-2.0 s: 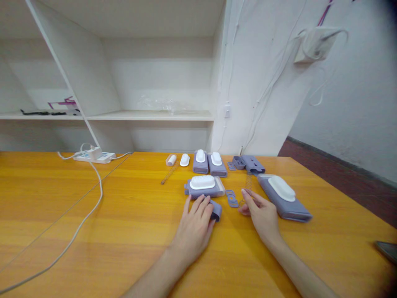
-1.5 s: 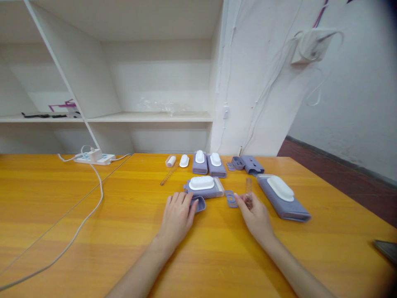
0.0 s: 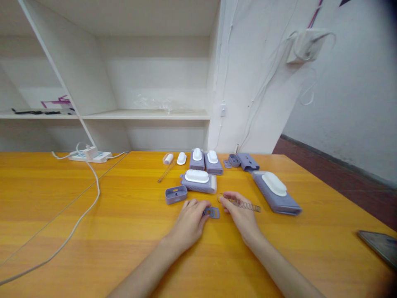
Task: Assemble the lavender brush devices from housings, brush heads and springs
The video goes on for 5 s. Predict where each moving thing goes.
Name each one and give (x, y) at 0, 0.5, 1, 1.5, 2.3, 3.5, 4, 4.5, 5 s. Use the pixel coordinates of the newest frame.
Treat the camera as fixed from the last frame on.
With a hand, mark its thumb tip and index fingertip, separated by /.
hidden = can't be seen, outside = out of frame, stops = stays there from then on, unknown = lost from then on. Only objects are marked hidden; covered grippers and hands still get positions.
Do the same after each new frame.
long metal coil spring: (241, 204) (236, 195) (239, 202) (239, 204) (236, 204) (229, 213) (231, 216) (231, 211) (231, 213)
small lavender slotted plate: (213, 213) (213, 211) (205, 197) (208, 199) (208, 199) (205, 202) stops
left hand: (207, 215)/(213, 209) (210, 215)/(210, 207) (204, 201)/(204, 195) (212, 204)/(211, 191) (211, 203)/(212, 193) stops
right hand: (221, 196)/(223, 194) (216, 200)/(217, 195) (215, 200)/(219, 197) (214, 202)/(216, 196) (214, 202)/(215, 197) (209, 208)/(209, 197) (212, 208)/(208, 196) (214, 208)/(208, 198) (212, 205)/(212, 199)

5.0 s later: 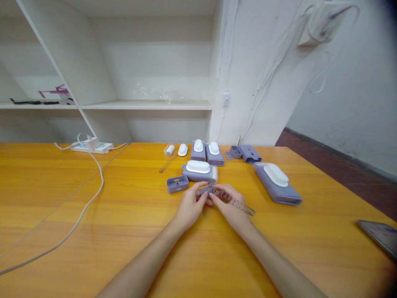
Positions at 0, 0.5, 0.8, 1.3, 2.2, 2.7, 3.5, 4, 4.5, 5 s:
long metal coil spring: (231, 201) (231, 200) (230, 201) (229, 200) (227, 201) (227, 200) (220, 189) (225, 196) (224, 192) (224, 195)

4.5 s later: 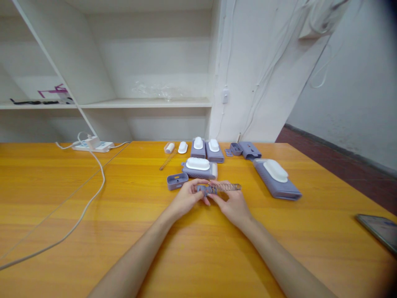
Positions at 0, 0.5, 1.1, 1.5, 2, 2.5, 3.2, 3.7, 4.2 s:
long metal coil spring: (223, 188) (224, 191) (223, 191) (222, 188) (221, 187) (219, 184) (221, 182) (213, 177) (213, 177)
left hand: (211, 191)/(212, 183) (210, 192)/(211, 185) (209, 192)/(212, 185) (208, 193)/(212, 186) (208, 197)/(214, 187) (210, 196)/(213, 185) (209, 197)/(213, 186) (207, 193)/(212, 184) (206, 198)/(214, 185)

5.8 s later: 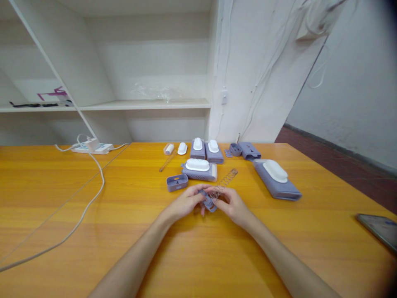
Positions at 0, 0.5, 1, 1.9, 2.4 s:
left hand: (210, 196)/(216, 190) (210, 196)/(215, 190) (208, 196)/(210, 187) (208, 185)/(204, 185) (206, 185)/(206, 184)

